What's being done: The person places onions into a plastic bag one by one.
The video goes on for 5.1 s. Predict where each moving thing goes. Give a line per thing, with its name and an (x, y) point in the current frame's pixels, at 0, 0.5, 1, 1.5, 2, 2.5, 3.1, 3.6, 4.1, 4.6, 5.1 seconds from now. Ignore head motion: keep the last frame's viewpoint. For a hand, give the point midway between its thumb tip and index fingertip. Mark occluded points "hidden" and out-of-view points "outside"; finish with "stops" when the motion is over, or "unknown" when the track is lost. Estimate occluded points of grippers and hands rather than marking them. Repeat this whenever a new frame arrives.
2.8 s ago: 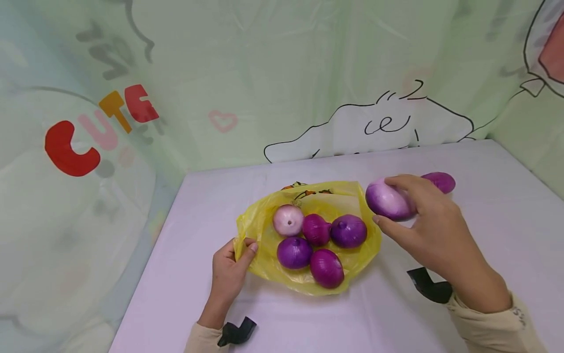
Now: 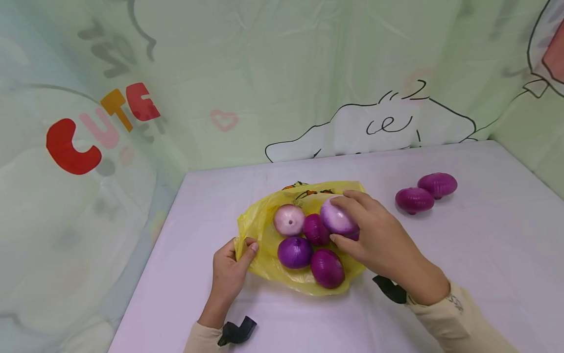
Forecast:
purple and white onion: (339, 215) (339, 215) (339, 215) (338, 215) (338, 216) (339, 215) (338, 211) (333, 205) stops
right hand: (345, 219) (345, 218) (344, 217) (344, 218) (344, 219) (345, 217) (344, 214) (347, 209) (345, 216) (353, 209) (384, 191)

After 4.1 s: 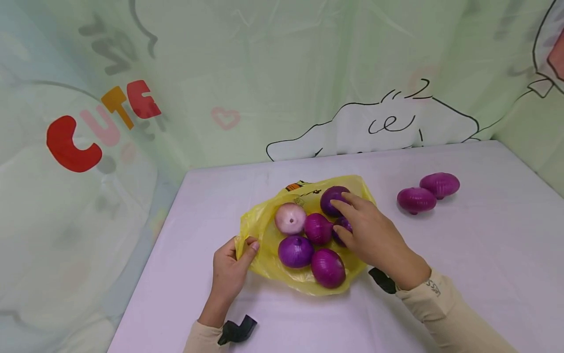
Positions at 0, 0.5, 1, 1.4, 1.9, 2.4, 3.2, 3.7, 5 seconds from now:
right hand: (347, 215) (354, 209) (386, 191) (404, 189) (414, 194) (422, 199) (422, 203) (419, 207) (418, 199)

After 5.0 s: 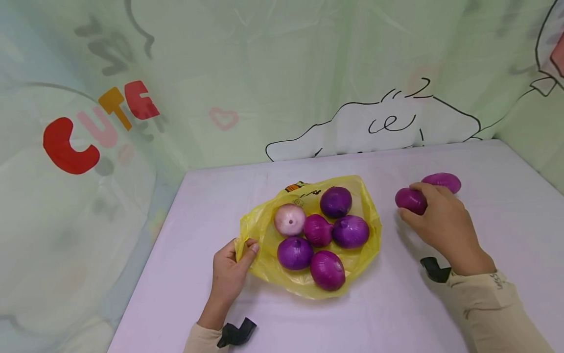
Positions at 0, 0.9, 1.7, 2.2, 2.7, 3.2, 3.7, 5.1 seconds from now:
magenta onion: (412, 201) (412, 198) (413, 196) (411, 195) (409, 194) (406, 192) (400, 192) (366, 204)
right hand: (418, 200) (417, 197) (418, 196) (417, 194) (414, 194) (410, 193) (402, 194) (369, 207)

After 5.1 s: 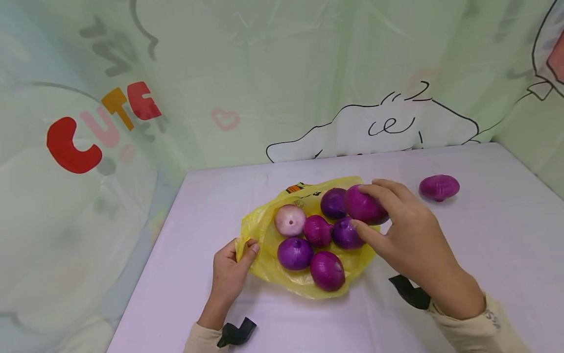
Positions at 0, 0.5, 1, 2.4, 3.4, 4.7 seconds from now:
magenta onion: (367, 204) (351, 211) (338, 219) (319, 233) (309, 236) (298, 234)
right hand: (369, 208) (355, 216) (343, 224) (323, 237) (315, 242) (315, 243)

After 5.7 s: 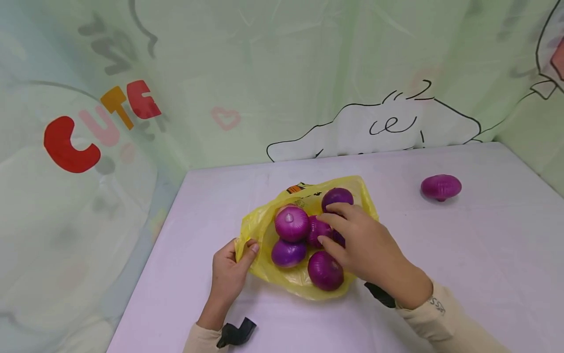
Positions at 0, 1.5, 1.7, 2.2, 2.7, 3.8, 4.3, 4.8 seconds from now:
magenta onion: (441, 187) (434, 187) (435, 187) (434, 192) (433, 192) (427, 190) (424, 188) (419, 186)
right hand: (333, 229) (443, 187) (446, 187) (445, 191) (443, 193) (435, 188) (432, 187) (426, 185)

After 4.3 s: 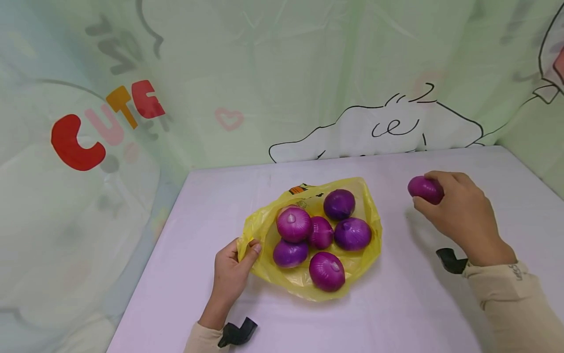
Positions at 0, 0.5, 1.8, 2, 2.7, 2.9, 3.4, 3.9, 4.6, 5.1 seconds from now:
magenta onion: (426, 190) (422, 188) (401, 187) (395, 189) (376, 193) (369, 197) (352, 208) (345, 213) (340, 219) (339, 222)
right hand: (434, 189) (429, 187) (407, 190) (401, 191) (382, 199) (374, 202) (359, 214) (352, 219) (347, 225) (346, 227)

